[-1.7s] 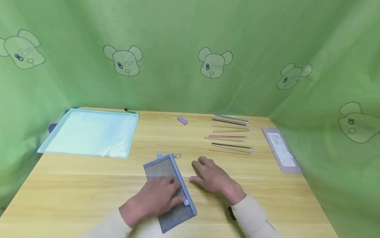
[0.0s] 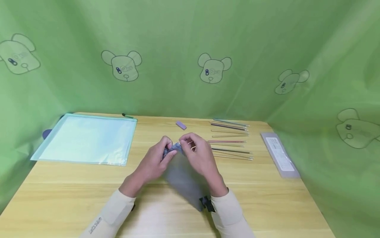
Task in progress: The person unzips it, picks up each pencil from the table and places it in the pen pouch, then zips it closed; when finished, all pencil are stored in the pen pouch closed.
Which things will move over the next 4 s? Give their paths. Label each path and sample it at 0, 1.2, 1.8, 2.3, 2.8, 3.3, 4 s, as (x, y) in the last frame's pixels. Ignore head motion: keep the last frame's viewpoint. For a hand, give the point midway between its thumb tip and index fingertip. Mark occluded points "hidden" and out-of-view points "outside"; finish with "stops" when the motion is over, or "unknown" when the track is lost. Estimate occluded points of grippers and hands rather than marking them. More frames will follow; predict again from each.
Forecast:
blue mesh zipper pen pouch: (185, 177) (189, 172) (189, 171) (193, 163) (192, 157) (189, 157) (179, 161)
left hand: (183, 150) (186, 145) (182, 156) (179, 154) (176, 157) (172, 159) (160, 155)
right hand: (190, 140) (192, 143) (186, 147) (183, 150) (184, 153) (183, 154) (205, 150)

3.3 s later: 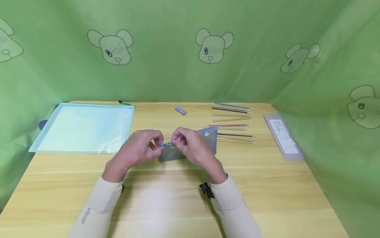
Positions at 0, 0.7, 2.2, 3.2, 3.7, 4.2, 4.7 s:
blue mesh zipper pen pouch: (189, 145) (178, 149) (176, 154) (158, 152) (158, 152) (157, 150) (156, 149)
yellow pencil: (233, 141) (233, 141) (233, 141) (232, 142) (227, 146) (214, 147) (209, 147)
left hand: (171, 148) (159, 145) (174, 152) (159, 154) (159, 154) (159, 152) (159, 150)
right hand: (183, 142) (205, 138) (217, 142) (245, 143) (239, 148) (224, 149) (219, 148)

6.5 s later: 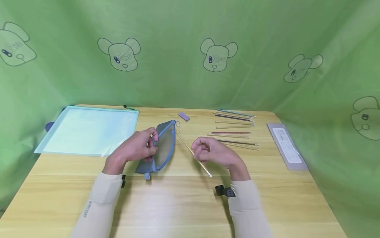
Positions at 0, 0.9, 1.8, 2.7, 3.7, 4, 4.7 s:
blue mesh zipper pen pouch: (160, 148) (170, 158) (158, 149) stops
yellow pencil: (194, 154) (177, 161) hidden hidden hidden hidden hidden
yellow pencil: (239, 146) (239, 146) (239, 146) (230, 152) (220, 155) stops
left hand: (166, 147) (185, 154) (164, 149) stops
right hand: (205, 154) (187, 149) (244, 142) (238, 149) (224, 153) stops

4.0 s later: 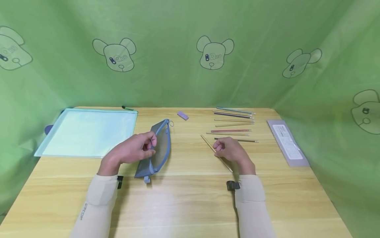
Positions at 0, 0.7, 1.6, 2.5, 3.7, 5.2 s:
blue mesh zipper pen pouch: (157, 149) (157, 148) (158, 149) (172, 160) (165, 151) (163, 151)
yellow pencil: (217, 154) (215, 154) (206, 147) (179, 158) hidden hidden
black pencil: (238, 140) (238, 140) (238, 140) (238, 140) (235, 142) (212, 155)
left hand: (164, 150) (164, 149) (165, 149) (184, 158) (170, 153) (169, 153)
right hand: (223, 151) (224, 153) (214, 145) (188, 148) (248, 143) (218, 153)

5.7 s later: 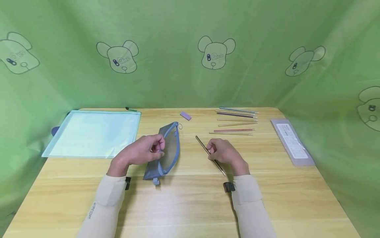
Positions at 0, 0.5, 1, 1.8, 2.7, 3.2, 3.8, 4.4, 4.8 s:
blue mesh zipper pen pouch: (166, 151) (165, 150) (167, 152) (169, 154) (175, 152) (173, 153) stops
black pencil: (211, 155) (206, 158) (204, 159) (193, 157) hidden hidden hidden hidden hidden
yellow pencil: (231, 134) (231, 134) (231, 134) (231, 134) (231, 134) (231, 134) (229, 143) (219, 152) (217, 152)
right hand: (218, 153) (213, 155) (212, 156) (200, 153) (201, 143) (241, 134) (244, 143) (226, 149) (223, 151)

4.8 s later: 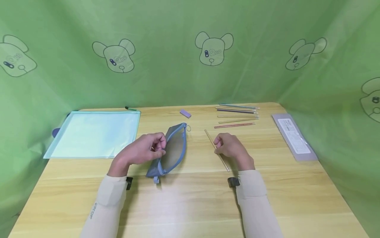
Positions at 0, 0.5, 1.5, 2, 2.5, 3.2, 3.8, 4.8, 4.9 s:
blue mesh zipper pen pouch: (170, 150) (169, 150) (169, 148) (168, 148) (169, 147) (178, 154) (178, 151) (170, 148) (169, 148)
yellow pencil: (217, 150) (211, 151) (208, 152) (206, 153) (206, 151) (197, 155) hidden hidden hidden
left hand: (173, 151) (173, 151) (173, 146) (172, 145) (172, 144) (186, 152) (182, 149) (173, 147) (173, 147)
right hand: (224, 148) (218, 149) (216, 150) (215, 151) (214, 148) (203, 151) (196, 144) (244, 125) (246, 126)

